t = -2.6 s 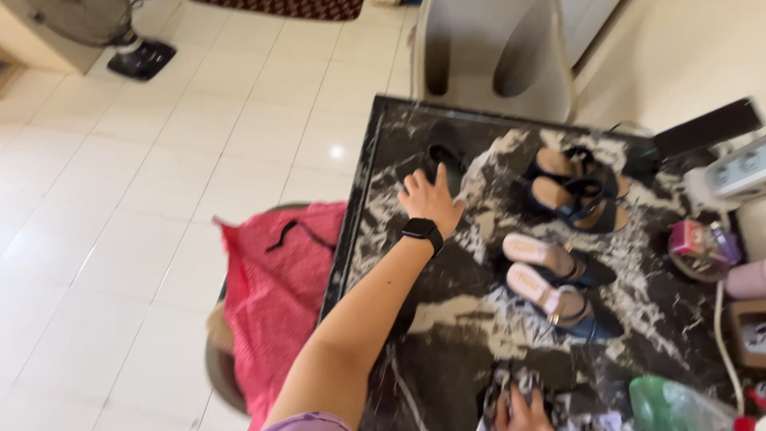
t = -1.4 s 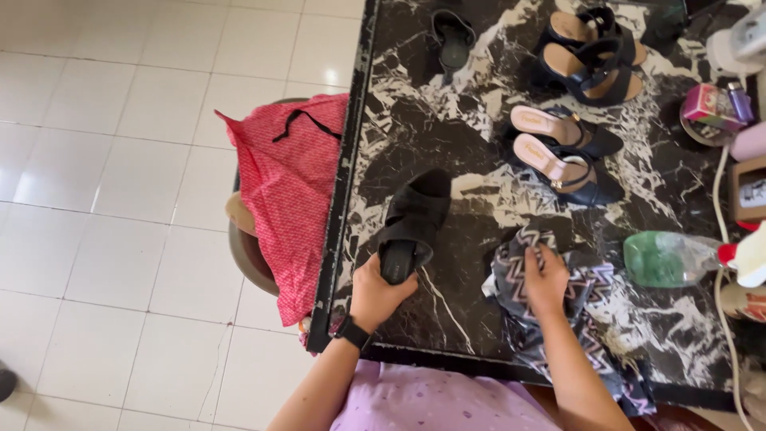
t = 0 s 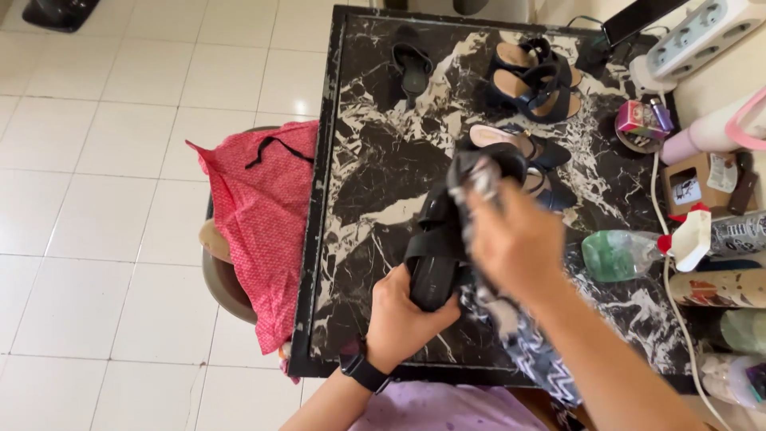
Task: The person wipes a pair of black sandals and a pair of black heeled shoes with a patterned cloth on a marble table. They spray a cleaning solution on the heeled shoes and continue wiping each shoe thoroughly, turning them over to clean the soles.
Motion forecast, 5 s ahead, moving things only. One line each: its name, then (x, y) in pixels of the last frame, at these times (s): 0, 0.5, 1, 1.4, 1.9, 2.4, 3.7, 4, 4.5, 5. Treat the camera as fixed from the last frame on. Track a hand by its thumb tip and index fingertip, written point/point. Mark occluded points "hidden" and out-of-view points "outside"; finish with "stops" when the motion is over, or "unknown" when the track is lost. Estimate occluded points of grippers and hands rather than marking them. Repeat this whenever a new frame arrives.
black strappy heeled sandal: (440, 239) (479, 185) (440, 201) (457, 196) (418, 218) (394, 196) (402, 165) (419, 200) (389, 154) (422, 191)
zigzag patterned cloth: (509, 293) (415, 232) (499, 290) (531, 250) (538, 284) (525, 277) (526, 273) (496, 257) (497, 263) (494, 269)
left hand: (453, 296)/(428, 290) (417, 267)/(412, 274) (412, 247)/(403, 219) (406, 251)/(403, 227) (396, 258)/(381, 234) (395, 275)/(360, 288) (411, 260)/(395, 252) (426, 280)/(392, 281) (393, 246)/(384, 240) (416, 284)/(414, 276)
right hand: (475, 195)/(478, 195) (408, 248)/(416, 234) (475, 184)/(455, 172) (583, 136)/(560, 120) (448, 158)/(426, 151) (564, 183)/(554, 171) (436, 225)/(426, 203) (516, 123)/(503, 111) (543, 139)/(542, 123) (508, 102)/(496, 84)

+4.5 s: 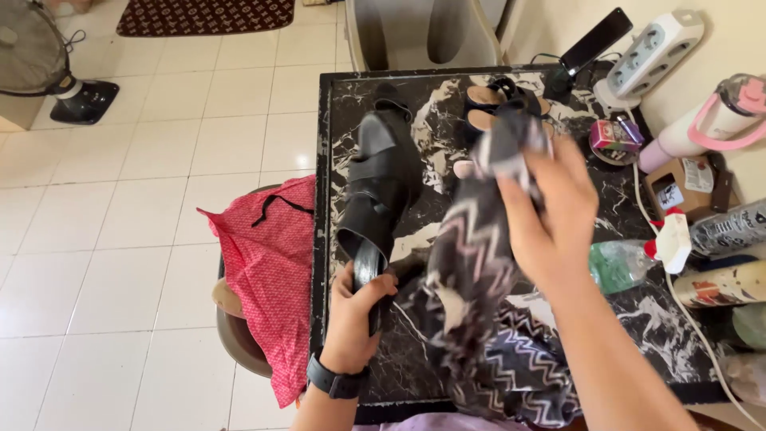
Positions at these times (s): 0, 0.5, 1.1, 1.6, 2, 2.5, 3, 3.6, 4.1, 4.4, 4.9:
black strappy heeled sandal: (379, 198) (413, 228) (435, 263) (380, 196) (417, 146) (373, 141) (330, 134) (341, 153) (384, 154) (390, 145) (376, 163)
zigzag patterned cloth: (485, 287) (486, 294) (518, 298) (484, 301) (506, 347) (466, 342) (448, 332) (445, 337) (440, 339) (431, 348) (463, 364)
left hand: (392, 282)/(383, 278) (417, 316)/(414, 309) (434, 345)/(418, 331) (391, 296)/(389, 306) (428, 264)/(420, 255) (396, 264)/(383, 202) (385, 242)/(372, 175) (309, 218)/(381, 213) (310, 257)/(362, 192) (313, 248)/(369, 181) (310, 250)/(362, 194)
right hand: (506, 171)/(505, 157) (475, 142)/(462, 129) (452, 163)/(450, 178) (498, 222)/(486, 216) (409, 229)/(419, 207) (412, 217)/(406, 220) (408, 270)/(396, 237) (451, 294)/(447, 303) (466, 306)/(439, 286) (407, 291)/(388, 264) (383, 270)/(380, 247)

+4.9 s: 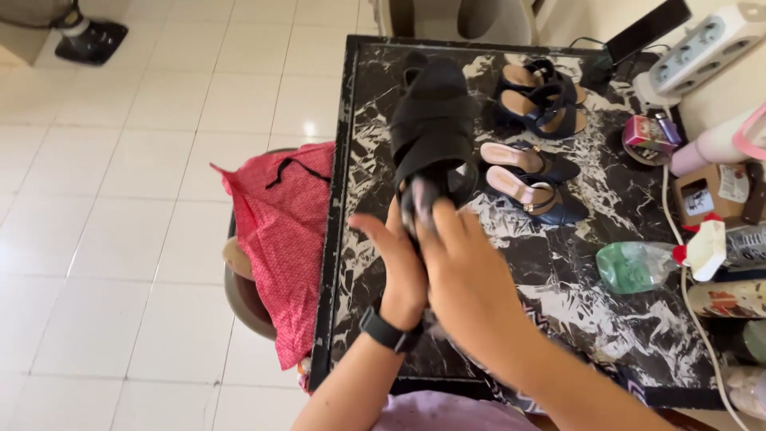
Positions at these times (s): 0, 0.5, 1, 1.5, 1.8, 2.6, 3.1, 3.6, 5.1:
black strappy heeled sandal: (433, 134) (427, 130) (420, 134) (405, 146) (444, 179) (481, 221) (456, 172) (466, 201) (380, 189)
zigzag patterned cloth: (503, 353) (492, 349) (501, 352) (493, 323) (518, 331) (536, 319) (564, 352) (524, 331) (496, 335)
left hand: (355, 217)/(410, 166) (363, 204)/(408, 164) (362, 212)/(404, 165) (405, 161)/(429, 178) (413, 156)/(478, 175) (480, 287)/(460, 149) (462, 211)/(458, 191) (464, 245)/(456, 212) (358, 156)/(329, 160)
right hand: (428, 247)/(425, 224) (415, 209)/(410, 194) (422, 198)/(420, 193) (485, 290)/(475, 269) (464, 256)/(484, 205) (517, 237)/(509, 192) (486, 228)/(470, 200) (474, 215)/(500, 203) (501, 305)/(475, 282)

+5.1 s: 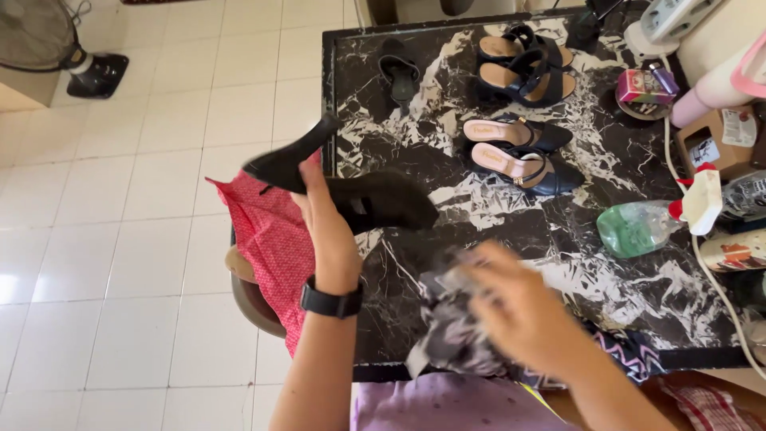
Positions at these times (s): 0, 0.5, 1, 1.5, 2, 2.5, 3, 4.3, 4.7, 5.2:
black strappy heeled sandal: (341, 192) (410, 257) (395, 258) (386, 267) (404, 265) (405, 265) (408, 260) (388, 205) stops
zigzag patterned cloth: (467, 323) (538, 300) (502, 279) (486, 285) (493, 301) (500, 313) (511, 314) (481, 281) (467, 284) (471, 293)
left hand: (305, 165)/(291, 169) (375, 277)/(386, 272) (382, 290)/(390, 289) (391, 300)/(381, 288) (387, 302)/(381, 293) (390, 306)/(382, 294) (386, 294)/(378, 280) (374, 262)/(356, 208) (377, 262)/(356, 212) (383, 265)/(350, 216)
right hand: (470, 292)/(441, 272) (595, 243)/(581, 249) (541, 212)/(533, 225) (400, 256)/(395, 243) (483, 255)/(475, 227) (486, 262)/(473, 236) (473, 259)/(463, 236) (440, 200)/(453, 181) (388, 214)/(383, 211) (392, 236)/(382, 238)

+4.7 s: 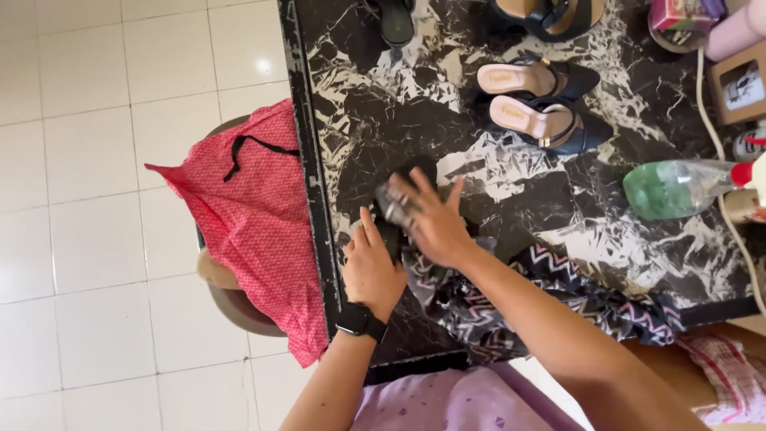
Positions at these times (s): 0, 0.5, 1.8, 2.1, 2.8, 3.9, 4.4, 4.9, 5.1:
black strappy heeled sandal: (393, 213) (395, 206) (334, 6) outside (330, 7) stops
black strappy heeled sandal: (394, 20) (394, 20) (394, 20) (394, 20) (396, 7) (382, 6) stops
black pointed mule with beige insole: (537, 80) (537, 80) (537, 80) (537, 80) (537, 80) (494, 105) (434, 194) (446, 235) (446, 235)
black pointed mule with beige insole: (551, 125) (551, 125) (551, 125) (551, 125) (551, 125) (549, 133) (495, 216) (520, 231) (520, 231)
zigzag patterned cloth: (503, 293) (512, 308) (470, 237) (470, 237) (470, 237) (532, 291) (563, 293) stops
spray bottle with green liquid: (687, 187) (687, 187) (687, 187) (687, 187) (687, 187) (687, 187) (683, 191) (708, 257) (665, 318)
left hand: (392, 267)/(361, 212) (397, 267)/(353, 214) (363, 51)/(303, 14) (367, 38)/(313, 1) (409, 64)/(418, 26) (524, 122)/(504, 132) (460, 212)/(442, 211) (470, 305)/(442, 268) (471, 296)/(444, 259)
right hand: (401, 212)/(393, 206) (411, 242)/(397, 243) (527, 216)/(506, 214) unknown

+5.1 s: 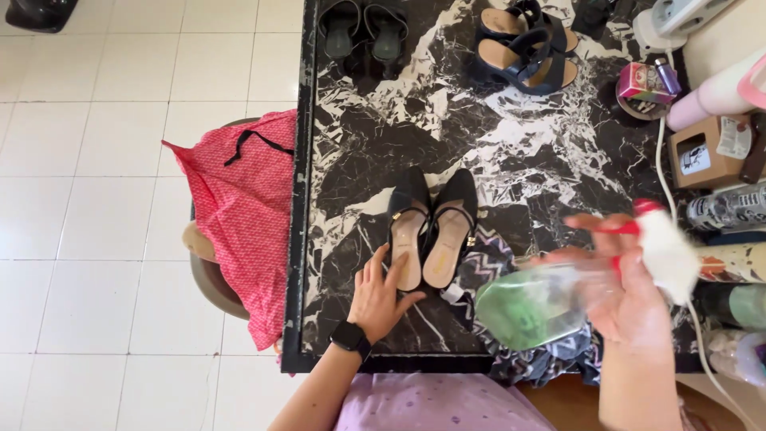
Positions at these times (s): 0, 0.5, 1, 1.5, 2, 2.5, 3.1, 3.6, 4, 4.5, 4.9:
black pointed mule with beige insole: (408, 227) (408, 227) (408, 227) (408, 227) (413, 189) (429, 198) stops
zigzag patterned cloth: (509, 323) (509, 323) (509, 323) (509, 323) (509, 323) (509, 323) (509, 323) (509, 323) (513, 313) (509, 304) (530, 288)
spray bottle with green liquid: (563, 297) (515, 335) (569, 360) (605, 369) (526, 367) (441, 344) (450, 336) (614, 235) (645, 216) (655, 222) (655, 222)
left hand: (424, 292)/(404, 254) (330, 284)/(318, 258) (326, 279)/(318, 254) (394, 311)/(388, 267) (416, 265)/(440, 243) (373, 237)/(410, 196) (355, 255)/(388, 214) (445, 301)/(442, 280) (477, 298)/(459, 275) (485, 299)/(488, 279) (527, 293)/(522, 262)
right hand: (631, 251)/(603, 226) (503, 250)/(489, 269) (567, 274)/(541, 287) (606, 324)/(590, 291) (489, 323)/(491, 316) (405, 334)/(411, 308) (428, 325)/(440, 307) (619, 201)/(669, 199) (641, 178)/(692, 178) (584, 246)/(591, 252) (563, 250)/(558, 232)

